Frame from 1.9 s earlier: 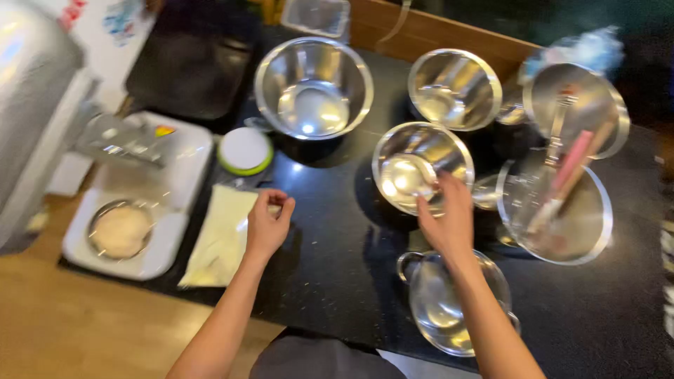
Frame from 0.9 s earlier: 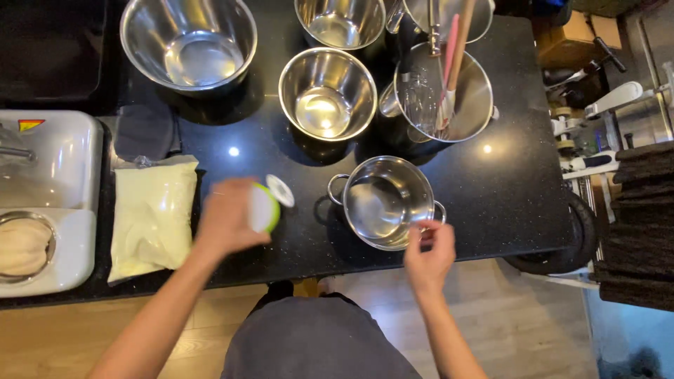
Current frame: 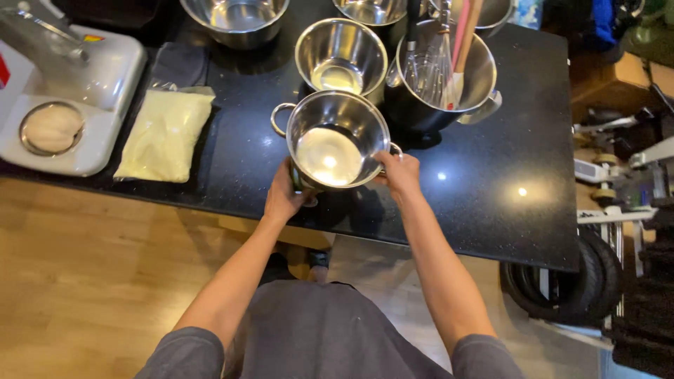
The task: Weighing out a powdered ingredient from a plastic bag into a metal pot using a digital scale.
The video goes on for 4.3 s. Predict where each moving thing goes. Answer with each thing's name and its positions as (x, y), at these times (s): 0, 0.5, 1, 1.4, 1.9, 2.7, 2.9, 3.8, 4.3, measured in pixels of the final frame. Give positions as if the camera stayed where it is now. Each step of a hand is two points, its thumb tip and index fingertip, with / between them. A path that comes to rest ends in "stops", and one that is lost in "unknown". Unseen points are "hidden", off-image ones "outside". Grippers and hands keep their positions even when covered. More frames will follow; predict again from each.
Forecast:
green and white digital scale: (303, 194) (308, 191) (328, 152) stops
two-handled steel pot: (337, 140) (322, 143) (341, 136) stops
small printed packet: hidden hidden hidden hidden hidden (284, 182) (309, 166) (308, 164) (294, 167)
left hand: (313, 191)/(290, 154) (311, 205)/(286, 182) (222, 173)/(213, 168) (229, 237)/(222, 232) (234, 320)/(234, 317) (247, 259)/(247, 257) (247, 254)/(248, 253) (243, 275)/(245, 274) (254, 268)/(256, 268)
right hand: (377, 154)/(380, 158) (365, 147)/(365, 157) (386, 198)/(369, 192) (286, 265)/(291, 262) (303, 206)/(307, 199) (280, 185)/(288, 179) (305, 168)/(312, 164) (309, 170)/(316, 162) (292, 175)/(299, 167)

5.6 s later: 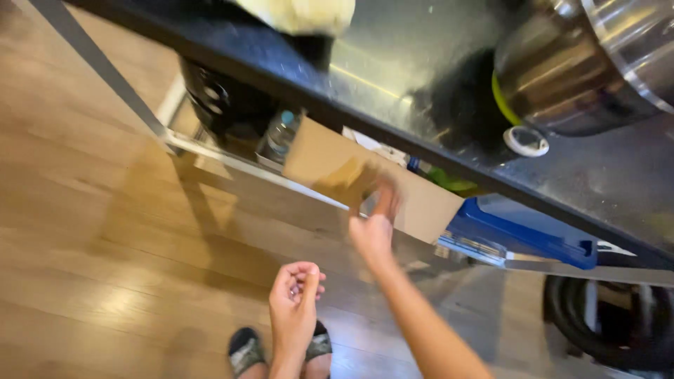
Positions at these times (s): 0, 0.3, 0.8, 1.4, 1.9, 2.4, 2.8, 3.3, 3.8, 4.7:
plastic bag of pale yellow powder: (300, 13) (300, 13) (300, 13) (346, 96) (490, 19) (465, 90) (439, 49) (484, 37) (511, 50) outside
left hand: (314, 272)/(314, 270) (304, 299)/(302, 291) (312, 277)/(304, 267) (351, 36)/(314, 47) outside outside outside (464, 39)/(407, 133) outside outside
right hand: (353, 200)/(381, 178) (350, 295)/(354, 282) (434, 207)/(429, 199) (377, 57)/(378, 80) outside outside/(484, 19) (518, 38)/(446, 61) (533, 37)/(468, 53) (566, 70)/(510, 77) outside

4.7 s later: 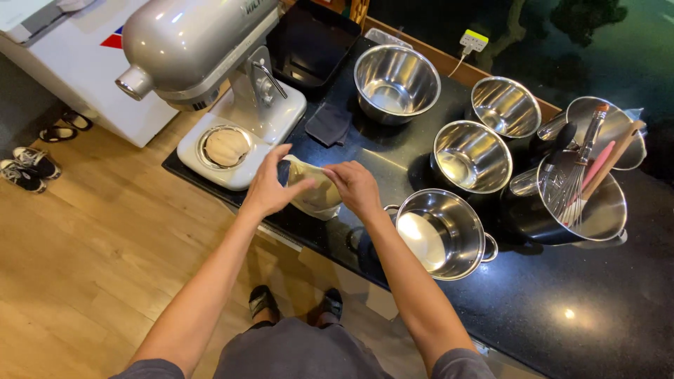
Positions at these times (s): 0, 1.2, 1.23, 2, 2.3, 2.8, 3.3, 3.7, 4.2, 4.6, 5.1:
plastic bag of pale yellow powder: (314, 189) (326, 197) (326, 197) (321, 194) (321, 193) (319, 192) (286, 206) (157, 223) (25, 119) (2, 5) outside
left hand: (309, 169)/(285, 154) (310, 172)/(308, 170) (310, 171)/(308, 170) (304, 176)/(308, 175) (307, 177)/(303, 179) (292, 172)/(301, 174) (273, 191)/(276, 192) (181, 189)/(178, 195) (37, 108)/(45, 111) outside/(20, 5) outside
right hand: (324, 173)/(327, 170) (344, 168)/(342, 169) (344, 167)/(342, 169) (336, 177)/(343, 163) (336, 177)/(345, 160) (332, 180)/(351, 152) (297, 179)/(304, 181) (195, 170)/(200, 174) (70, 90)/(80, 98) outside/(61, 5) outside

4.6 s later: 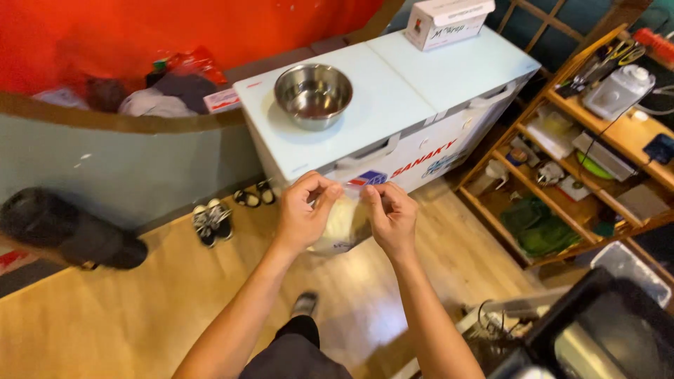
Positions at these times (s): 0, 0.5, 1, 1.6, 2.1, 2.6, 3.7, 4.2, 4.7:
plastic bag of pale yellow powder: (342, 223) (367, 142) (388, 101) (373, 112) (378, 111) (392, 105) (386, 114) (389, 111) (389, 109)
black and yellow scissors: (616, 55) (616, 55) (616, 55) (587, 48) outside (435, 49) (400, 69) (401, 68) (393, 76)
left hand: (339, 189)/(337, 194) (364, 109)/(365, 113) (370, 84)/(370, 88) (352, 97)/(352, 100) (353, 102)/(350, 100) (372, 95)/(370, 96) stops
right hand: (369, 188)/(368, 196) (392, 114)/(394, 116) (589, 104)/(592, 109) (615, 75)/(608, 78) (558, 47)/(553, 47) (427, 72)/(428, 61) (406, 90)/(395, 72) (404, 88)/(401, 70) (398, 93)/(396, 74)

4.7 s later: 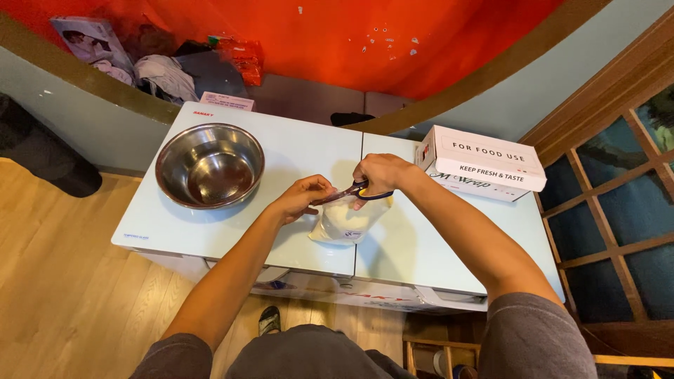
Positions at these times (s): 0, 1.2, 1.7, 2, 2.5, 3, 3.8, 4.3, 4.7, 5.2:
plastic bag of pale yellow powder: (345, 219) (324, 220) (322, 214) (339, 222) (340, 225) (321, 220) (277, 219) outside hidden hidden
black and yellow scissors: (353, 191) outside outside outside hidden hidden hidden hidden hidden hidden
small clear plastic bag corner: hidden hidden hidden hidden hidden hidden (336, 196) outside outside hidden
left hand: (331, 191)/(330, 193) (285, 204)/(282, 203) (286, 192)/(280, 192) (307, 196)/(304, 195) (314, 198)/(312, 198) (321, 206)/(312, 190) (270, 214)/(270, 212) outside unknown
right hand: (358, 212)/(374, 188) outside outside unknown

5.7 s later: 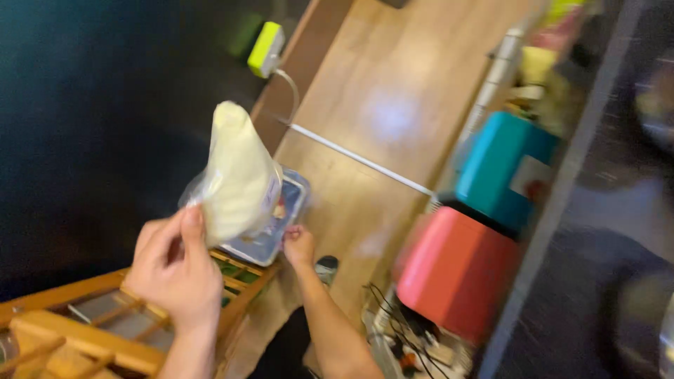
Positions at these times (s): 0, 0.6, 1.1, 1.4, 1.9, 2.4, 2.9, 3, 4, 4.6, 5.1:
plastic bag of pale yellow powder: (238, 177) (261, 201) outside outside outside outside outside outside outside outside outside
left hand: (197, 208)/(194, 205) (237, 225)/(238, 221) outside outside outside outside outside outside outside outside outside
right hand: (289, 229)/(288, 228) (311, 236)/(312, 233) (548, 356)/(517, 314) outside outside outside outside outside outside outside outside

